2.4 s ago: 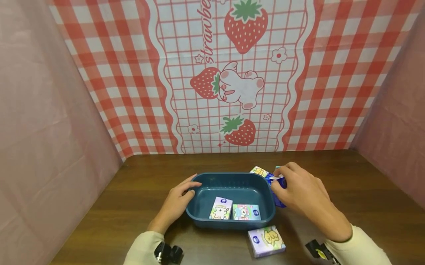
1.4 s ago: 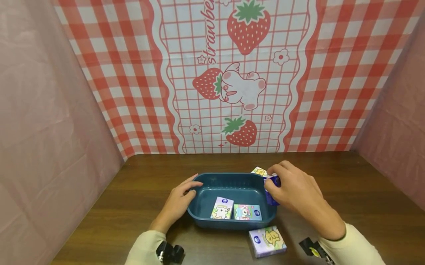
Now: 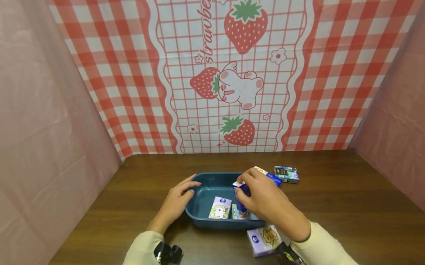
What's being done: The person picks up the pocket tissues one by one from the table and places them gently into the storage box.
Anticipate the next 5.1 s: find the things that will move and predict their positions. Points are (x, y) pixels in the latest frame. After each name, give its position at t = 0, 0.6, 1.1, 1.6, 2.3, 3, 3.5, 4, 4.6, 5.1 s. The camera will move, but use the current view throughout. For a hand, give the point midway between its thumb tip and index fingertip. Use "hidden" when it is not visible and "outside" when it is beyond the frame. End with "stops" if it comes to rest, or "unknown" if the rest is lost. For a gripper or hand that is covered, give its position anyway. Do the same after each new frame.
dark blue tissue pack: (242, 197) (235, 198) (228, 200) (226, 201) (225, 199) (212, 193) (205, 198) stops
right hand: (240, 188) (234, 191) (229, 194) (228, 196) (225, 196) (225, 199) (226, 202) (229, 204) (231, 205) (238, 204)

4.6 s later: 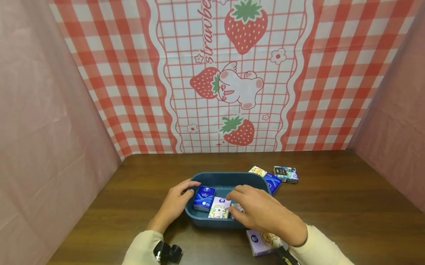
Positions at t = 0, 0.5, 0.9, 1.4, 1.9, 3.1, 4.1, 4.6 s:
right hand: (231, 205) (237, 203) (242, 203) (240, 206) (243, 215) (253, 245) (258, 251) (257, 249)

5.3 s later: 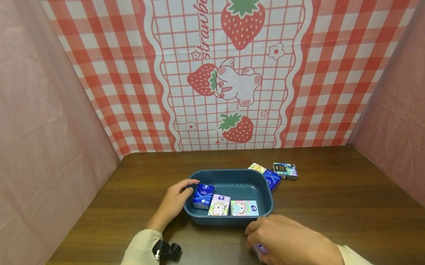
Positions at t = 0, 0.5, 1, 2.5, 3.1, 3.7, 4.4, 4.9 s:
purple tissue pack with yellow cartoon: (261, 249) (261, 250) (260, 250) (254, 245) (254, 245) stops
right hand: (258, 255) (257, 257) (256, 256) (248, 246) (246, 243) (244, 242) stops

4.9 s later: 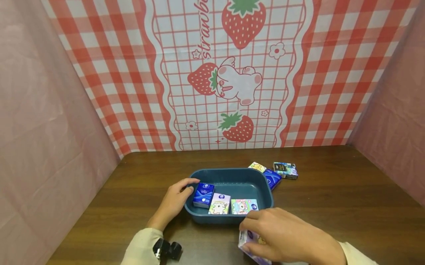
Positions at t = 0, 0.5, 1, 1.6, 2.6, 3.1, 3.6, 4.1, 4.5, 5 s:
purple tissue pack with yellow cartoon: (251, 243) (249, 244) (247, 245) (245, 246) (245, 244) (244, 243) (244, 238) (246, 229) (247, 224) (248, 215)
right hand: (244, 239) (243, 239) (241, 238) (241, 240) (242, 237) (241, 236) (243, 228) (246, 219) (249, 214) (250, 209)

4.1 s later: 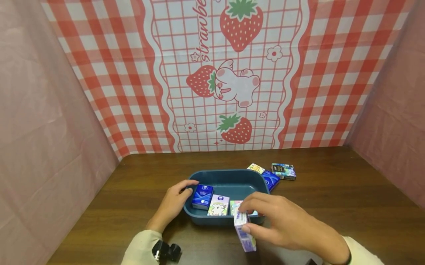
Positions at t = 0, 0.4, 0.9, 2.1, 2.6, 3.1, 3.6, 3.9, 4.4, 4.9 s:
purple tissue pack with yellow cartoon: (244, 230) (246, 224) (246, 216) (245, 203) (244, 201) (244, 198) (242, 200) (241, 200) (236, 199) (223, 206)
right hand: (244, 219) (248, 215) (249, 210) (248, 199) (247, 199) (248, 197) (246, 199) (244, 201) stops

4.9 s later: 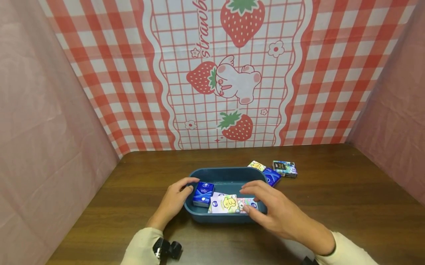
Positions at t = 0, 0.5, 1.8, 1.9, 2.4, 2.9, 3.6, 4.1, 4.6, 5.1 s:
right hand: (245, 200) (250, 197) (269, 182) (270, 182) (274, 181) (277, 181) (281, 179) (282, 175) (280, 170) (280, 167)

